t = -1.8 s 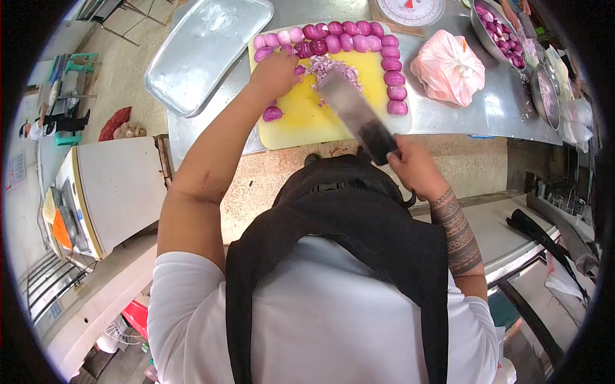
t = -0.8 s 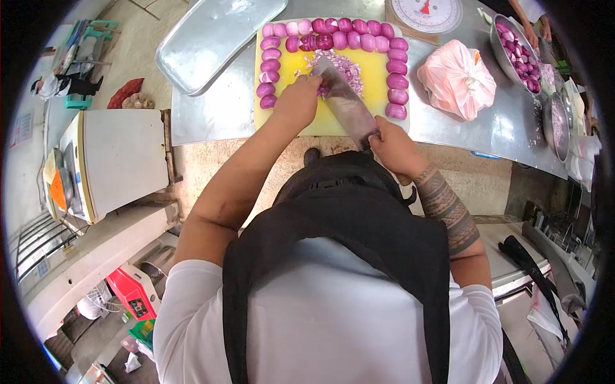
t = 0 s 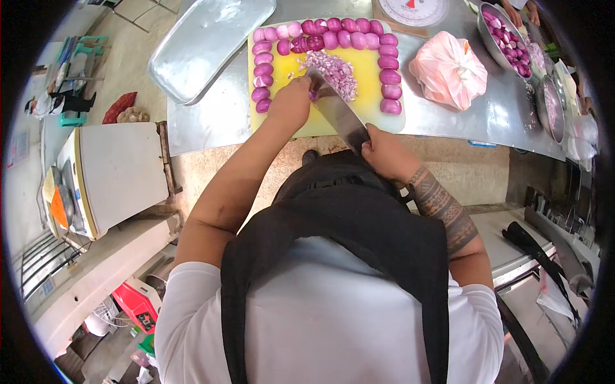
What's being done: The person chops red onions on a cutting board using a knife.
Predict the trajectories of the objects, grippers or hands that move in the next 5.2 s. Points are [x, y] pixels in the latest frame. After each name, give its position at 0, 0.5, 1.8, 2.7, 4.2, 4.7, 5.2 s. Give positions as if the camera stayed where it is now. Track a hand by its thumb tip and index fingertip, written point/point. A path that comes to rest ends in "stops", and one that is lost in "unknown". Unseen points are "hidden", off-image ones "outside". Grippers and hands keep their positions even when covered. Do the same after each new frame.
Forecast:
steel cleaver: [339, 108] [339, 107] [335, 107] [330, 107] [332, 85] [335, 99] [336, 100]
red onion half: [283, 47] [283, 47] [283, 47] [283, 47] [304, 98] stops
right hand: [366, 144]/[371, 133] [375, 144]/[377, 137] [372, 147]/[373, 141] [361, 151]/[365, 145] [358, 118]/[361, 109] [364, 129]/[366, 122] [366, 137]/[369, 128]

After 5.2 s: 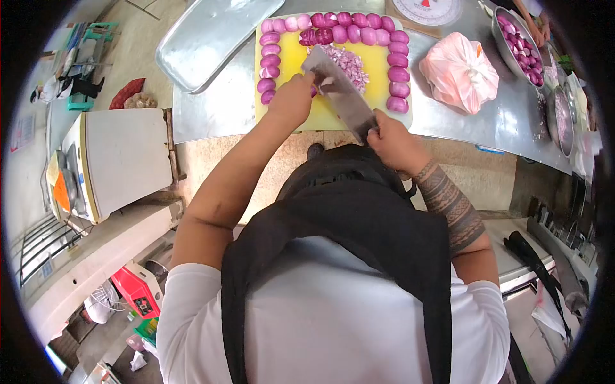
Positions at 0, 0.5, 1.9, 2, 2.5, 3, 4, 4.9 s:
steel cleaver: [342, 95] [339, 107] [332, 105] [339, 100] [332, 101] [330, 105] [343, 86] [347, 88]
dark red onion half: [307, 37] [307, 37] [307, 37] [307, 37] [307, 37] [307, 37] [310, 39] [307, 75]
left hand: [307, 96]/[308, 83] [309, 98]/[306, 87] [307, 97]/[304, 93] [305, 95]/[302, 92] [311, 95]/[308, 93] [309, 95]/[306, 94] [295, 41]/[313, 30] [312, 78]/[298, 75]
right hand: [370, 134]/[374, 125] [368, 141]/[375, 134] [370, 142]/[374, 134] [374, 141]/[378, 134] [373, 144]/[376, 138] [371, 145]/[375, 139] [369, 126]/[371, 116] [374, 121]/[377, 114]

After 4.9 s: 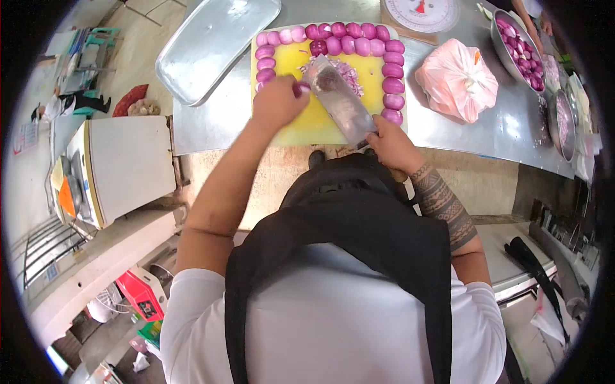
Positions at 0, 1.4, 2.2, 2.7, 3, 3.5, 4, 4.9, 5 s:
steel cleaver: [341, 102] [332, 106] [343, 112] [327, 116] [323, 114] [315, 112] [317, 115] [305, 108] [309, 108]
dark red onion half: [302, 88] [309, 101] [306, 103] [307, 100] [307, 101] [305, 104] [306, 106] [304, 108] hidden
left hand: [305, 93]/[293, 90] [305, 110]/[300, 95] [306, 109]/[302, 94] [307, 107]/[302, 98] [305, 110]/[300, 102] [299, 108]/[298, 103] [301, 107]/[300, 106] [299, 114]/[296, 112] [294, 110]/[293, 104]
right hand: [367, 135]/[371, 127] [364, 148]/[369, 138] [370, 149]/[375, 140] [364, 155]/[366, 148] [362, 154]/[362, 146] [348, 151]/[354, 145] [351, 158]/[354, 152] [330, 154]/[336, 148] [331, 148]/[339, 143]

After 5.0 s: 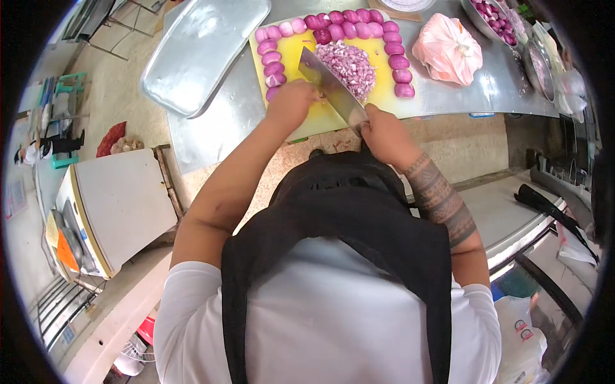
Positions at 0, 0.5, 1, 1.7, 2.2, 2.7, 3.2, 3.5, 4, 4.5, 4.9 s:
steel cleaver: [333, 90] [369, 61] [422, 72] [350, 74] [354, 79] [355, 86] [354, 90] [357, 88] [358, 91] [356, 86] [349, 88]
dark red onion half: [322, 36] [322, 36] [322, 37] [324, 88] [332, 81] [332, 83] [330, 84] stops
left hand: [312, 98]/[310, 93] [306, 30]/[316, 19] [310, 39]/[324, 29] [336, 95]/[310, 88] [324, 91]/[325, 74] [324, 91]/[325, 76] [329, 94]/[322, 78] [328, 94]/[320, 81] stops
right hand: [364, 126]/[369, 120] [399, 103]/[400, 94] [442, 119]/[440, 109] [382, 106]/[381, 95] [388, 106]/[388, 98] [388, 115]/[389, 109] [390, 120]/[389, 110] [394, 116]/[393, 104] [393, 116]/[392, 106] [400, 117]/[397, 111] [394, 118]/[391, 112]

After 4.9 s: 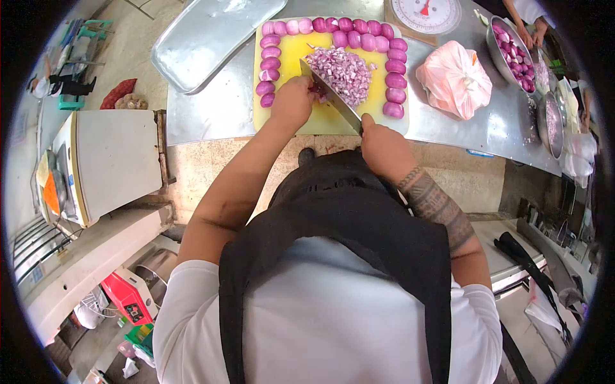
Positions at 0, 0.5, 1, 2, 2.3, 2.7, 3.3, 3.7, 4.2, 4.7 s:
steel cleaver: [332, 97] [332, 92] [324, 89] [308, 83] [319, 107] [327, 86] [344, 85] [340, 85] [341, 97] [336, 90]
pale purple onion half: [339, 38] [339, 38] [339, 38] [339, 38] [339, 38] [341, 40] [315, 53] [312, 91] [317, 88] [317, 88]
left hand: [315, 95]/[310, 87] [308, 98]/[307, 89] [311, 103]/[312, 101] [306, 99]/[305, 101] [264, 48]/[263, 42] [339, 36]/[347, 34] [322, 60]/[312, 43] [315, 96]/[314, 81] [315, 90]/[315, 80] [311, 93]/[312, 79]
right hand: [371, 136]/[370, 129] [362, 127]/[365, 119] [354, 126]/[357, 118] [334, 123]/[338, 116] [354, 144]/[359, 139] [363, 128]/[364, 122] [366, 119]/[371, 113] [369, 119]/[372, 107] [370, 129]/[373, 119] [365, 123]/[370, 115]

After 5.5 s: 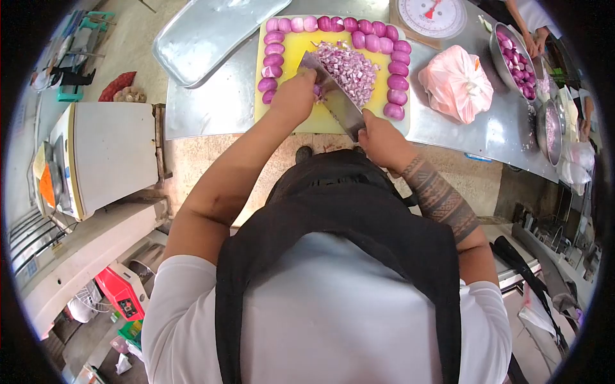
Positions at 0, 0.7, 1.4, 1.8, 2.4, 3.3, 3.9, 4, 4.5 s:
steel cleaver: [334, 97] [334, 95] [332, 97] [333, 97] [328, 95] [320, 94] [319, 73] stops
left hand: [314, 96]/[310, 83] [312, 92]/[312, 86] [313, 95]/[308, 90] [313, 97]/[316, 93] [312, 97]/[314, 93] [309, 99]/[308, 94] [309, 84]/[311, 83] [306, 85]/[310, 85] [298, 79]/[304, 76]
right hand: [363, 131]/[368, 120] [368, 134]/[371, 127] [365, 135]/[367, 129] [369, 139]/[371, 134] [368, 141]/[368, 133] [359, 138]/[358, 130] [350, 113]/[350, 107] stops

